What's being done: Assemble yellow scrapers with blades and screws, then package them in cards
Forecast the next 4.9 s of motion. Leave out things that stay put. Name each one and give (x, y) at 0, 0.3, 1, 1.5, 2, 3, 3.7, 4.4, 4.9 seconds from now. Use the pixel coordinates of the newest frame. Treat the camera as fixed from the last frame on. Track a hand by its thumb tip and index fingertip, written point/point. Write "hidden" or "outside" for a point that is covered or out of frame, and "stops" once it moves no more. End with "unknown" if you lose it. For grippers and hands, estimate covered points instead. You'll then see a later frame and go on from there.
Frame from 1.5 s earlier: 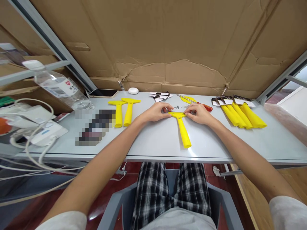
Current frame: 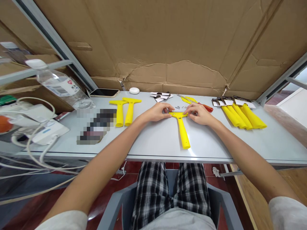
small metal screw: hidden hidden hidden hidden hidden hidden (178, 106) (189, 106) (190, 110)
left hand: (174, 117)/(174, 112) (173, 117)/(174, 112) (173, 117)/(174, 112) (174, 117)/(174, 112) (172, 116)/(174, 111) (166, 110)/(169, 107) (167, 111)/(169, 108) (167, 111)/(169, 107) (186, 125)/(187, 122)
right hand: (190, 115)/(183, 115) (189, 115)/(182, 115) (189, 115)/(182, 114) (189, 115)/(182, 114) (194, 111)/(191, 111) (192, 112)/(189, 113) (179, 106)/(178, 107) (191, 107)/(190, 108) (193, 110)/(191, 111)

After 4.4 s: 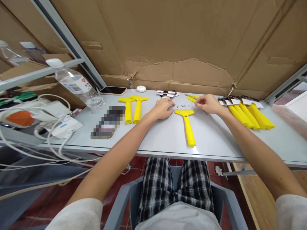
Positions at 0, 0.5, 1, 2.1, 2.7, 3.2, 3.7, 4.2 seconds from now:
yellow scraper: (188, 125) (187, 126) (176, 126) (181, 115) (176, 118) (178, 122) (181, 125) (180, 125)
small metal screw: (195, 105) (196, 109) (197, 108) (195, 108) (196, 106) (196, 104) (191, 109) (189, 112)
left hand: (173, 109)/(175, 105) (192, 123)/(192, 120) (180, 121)/(182, 121) (182, 116)/(187, 116) (186, 112)/(185, 108) (187, 116)/(186, 112) (190, 119)/(189, 115) (190, 119)/(188, 115)
right hand: (197, 105)/(196, 107) (199, 109)/(196, 110) (199, 109)/(197, 110) (198, 110)/(196, 111) (197, 107)/(195, 109) (196, 104)/(196, 105) (191, 111)/(191, 111) (189, 113)/(189, 113)

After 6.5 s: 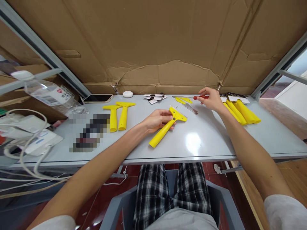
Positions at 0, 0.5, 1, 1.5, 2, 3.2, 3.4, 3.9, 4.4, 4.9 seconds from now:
red-handled screwdriver: (198, 98) (202, 95) (203, 96) (203, 96) (201, 95) (200, 94) (200, 94) (198, 95) (189, 83) (193, 83)
left hand: (174, 119)/(173, 115) (172, 114)/(170, 111) stops
right hand: (196, 99)/(198, 95) (204, 91)/(209, 82) (205, 90)/(210, 81) (204, 91)/(209, 81) (200, 91)/(211, 80) (204, 92)/(214, 78) (203, 93)/(212, 78) (201, 92)/(210, 79) (197, 83)/(191, 68) (203, 87)/(198, 75)

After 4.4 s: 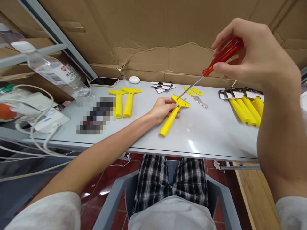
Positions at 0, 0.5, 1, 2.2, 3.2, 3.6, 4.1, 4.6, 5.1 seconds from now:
red-handled screwdriver: (208, 71) (211, 73) (211, 74) (209, 74) (206, 78) (208, 72) stops
right hand: (216, 72)/(214, 51) (222, 78)/(219, 62) (220, 80)/(217, 63) (218, 80)/(216, 61) (210, 59)/(218, 60) (216, 66)/(219, 63) (217, 70)/(218, 65) (217, 76)/(217, 62) (219, 76)/(215, 59)

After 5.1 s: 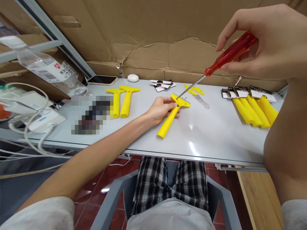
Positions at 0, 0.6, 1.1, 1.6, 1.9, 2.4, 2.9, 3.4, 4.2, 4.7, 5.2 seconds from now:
right hand: (222, 72)/(218, 52) (221, 71)/(219, 56) (222, 66)/(221, 58) (220, 72)/(218, 56) (221, 72)/(219, 58) (220, 72)/(220, 58) (217, 64)/(223, 63) (223, 66)/(224, 53) (220, 62)/(224, 56) (222, 65)/(223, 51) (225, 64)/(219, 50)

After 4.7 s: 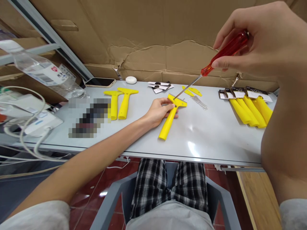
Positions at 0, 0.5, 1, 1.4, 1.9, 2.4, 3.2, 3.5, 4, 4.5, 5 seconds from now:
right hand: (218, 67)/(218, 53) (220, 66)/(214, 52) (214, 68)/(212, 53) (218, 70)/(214, 52) (213, 74)/(212, 55) (212, 74)/(211, 54) (215, 74)/(210, 49) (215, 66)/(216, 60) (216, 68)/(216, 56) (217, 72)/(216, 52) (211, 78)/(208, 49)

